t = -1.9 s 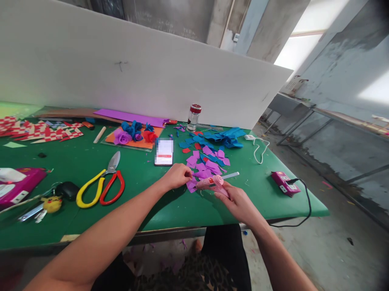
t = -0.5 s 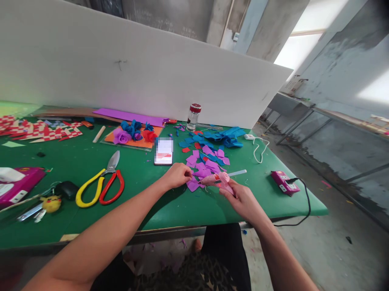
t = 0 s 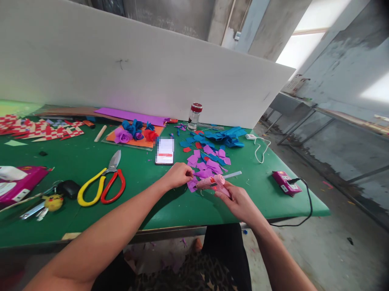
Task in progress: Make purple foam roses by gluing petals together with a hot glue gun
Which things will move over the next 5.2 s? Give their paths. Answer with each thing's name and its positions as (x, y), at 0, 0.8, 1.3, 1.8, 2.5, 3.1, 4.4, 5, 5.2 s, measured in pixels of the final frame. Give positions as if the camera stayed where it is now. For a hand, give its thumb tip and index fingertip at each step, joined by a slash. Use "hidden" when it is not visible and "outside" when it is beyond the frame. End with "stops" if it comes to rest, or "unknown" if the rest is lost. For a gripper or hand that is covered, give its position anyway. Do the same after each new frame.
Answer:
pink hot glue gun: (216, 182) (216, 182) (231, 179) (243, 170) (238, 171) stops
purple foam rose: hidden hidden hidden hidden (184, 156) (175, 128) (176, 178) (187, 183) (186, 187)
purple foam petal: (193, 185) (193, 185) (193, 185) (193, 185) (185, 168) (188, 138) (193, 173) stops
left hand: (192, 178)/(193, 182) (192, 179)/(193, 182) (191, 178)/(192, 181) (190, 169)/(189, 169) (185, 161)/(184, 162) (172, 137)/(172, 140) (180, 196)/(178, 196) (180, 197)/(182, 195) (176, 200)/(179, 198)
right hand: (216, 191)/(218, 198) (218, 191)/(216, 192) (233, 186)/(228, 181) (244, 174)/(239, 178) (190, 166)/(188, 165) (194, 139)/(190, 146) (205, 184)/(195, 193) (200, 186)/(189, 186) (201, 191)/(188, 190)

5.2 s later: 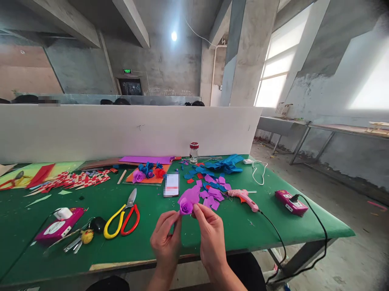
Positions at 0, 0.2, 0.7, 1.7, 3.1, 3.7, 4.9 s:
purple foam rose: (186, 206) (189, 211) (188, 210) (190, 208) (182, 176) (179, 182) (186, 175)
left hand: (181, 218)/(182, 217) (179, 221)/(182, 217) (180, 220)/(183, 217) (182, 220)/(186, 219) (172, 167)/(176, 167) (176, 175)/(177, 179) (186, 179)/(186, 179)
right hand: (195, 207)/(188, 208) (196, 210)/(189, 209) (195, 212)/(189, 210) (195, 213)/(188, 213) (181, 184)/(185, 180) (180, 190)/(180, 183) (185, 182)/(188, 185)

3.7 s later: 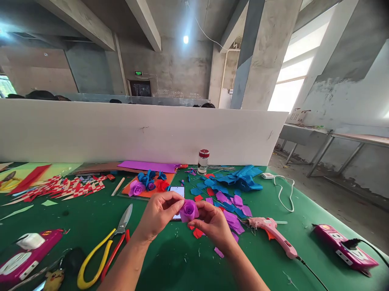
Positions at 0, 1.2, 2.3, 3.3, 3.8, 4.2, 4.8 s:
purple foam rose: (188, 210) (197, 198) (196, 197) (191, 191) (191, 192) (192, 191) (188, 188)
left hand: (185, 201)/(186, 207) (197, 207)/(198, 204) (199, 207)/(197, 211) (195, 201)/(195, 200) (196, 201)/(195, 197) (195, 201)/(193, 199) (194, 198)/(193, 198)
right hand: (189, 224)/(190, 210) (196, 209)/(199, 212) (196, 210)/(199, 213) (198, 205)/(198, 199) (197, 205)/(195, 198) (197, 208)/(193, 197) (206, 199)/(203, 197)

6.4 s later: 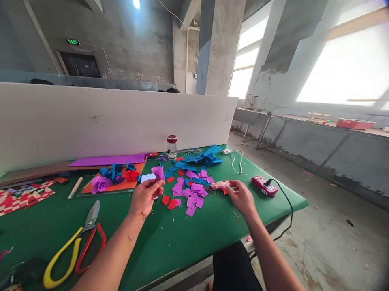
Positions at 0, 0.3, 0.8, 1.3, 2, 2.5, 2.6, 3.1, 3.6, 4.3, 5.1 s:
pink hot glue gun: (225, 187) (225, 187) (223, 178) (195, 181) (188, 184) (187, 183) (187, 183) (191, 181) (189, 182) (186, 185) (186, 184)
right hand: (225, 188)/(227, 186) (230, 192)/(234, 196) (226, 182)/(226, 183) (191, 191)/(191, 186) (184, 194)/(186, 192) (183, 194)/(184, 189) (184, 194)/(185, 190) (189, 191)/(188, 189) (188, 192)/(187, 190) (185, 194)/(185, 191) (184, 194)/(186, 193)

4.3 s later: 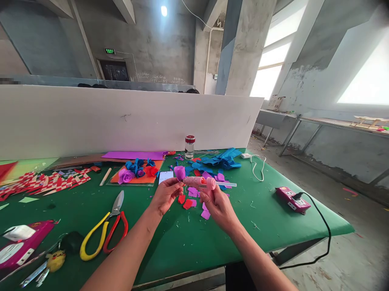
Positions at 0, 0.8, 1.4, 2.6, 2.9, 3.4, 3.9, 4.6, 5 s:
pink hot glue gun: (205, 184) (205, 184) (209, 182) (256, 195) (250, 197) (254, 198) stops
purple foam rose: (180, 173) (180, 173) (181, 173) (180, 173) (180, 173) (174, 170) stops
left hand: (185, 183)/(182, 181) (185, 184)/(183, 183) (186, 185)/(184, 182) (185, 183)/(183, 181) (185, 184)/(183, 182) (179, 180)/(177, 178) (177, 179)/(173, 178) (179, 180)/(178, 180) (181, 180)/(180, 180)
right hand: (202, 194)/(203, 191) (202, 194)/(203, 193) (211, 185)/(204, 189) (255, 196)/(263, 211) (249, 191)/(253, 193) (179, 181)/(177, 176) (176, 188)/(177, 190) (178, 186)/(178, 189) (184, 180)/(181, 176)

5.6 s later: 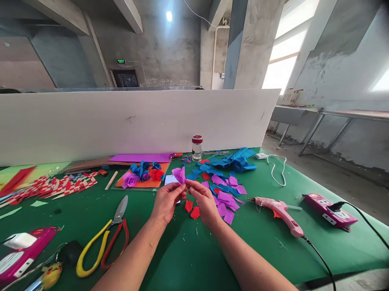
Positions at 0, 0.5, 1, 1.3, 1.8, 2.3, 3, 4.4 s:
purple foam rose: (179, 175) (176, 174) (177, 175) (183, 178) (190, 175) (182, 180) (182, 179) (190, 173)
right hand: (190, 188)/(184, 180) (186, 195)/(180, 179) (198, 179)/(195, 187) (190, 185)/(185, 188) (192, 183)/(191, 185) (187, 187)/(186, 188) (187, 187)/(188, 190) (190, 184)/(190, 186)

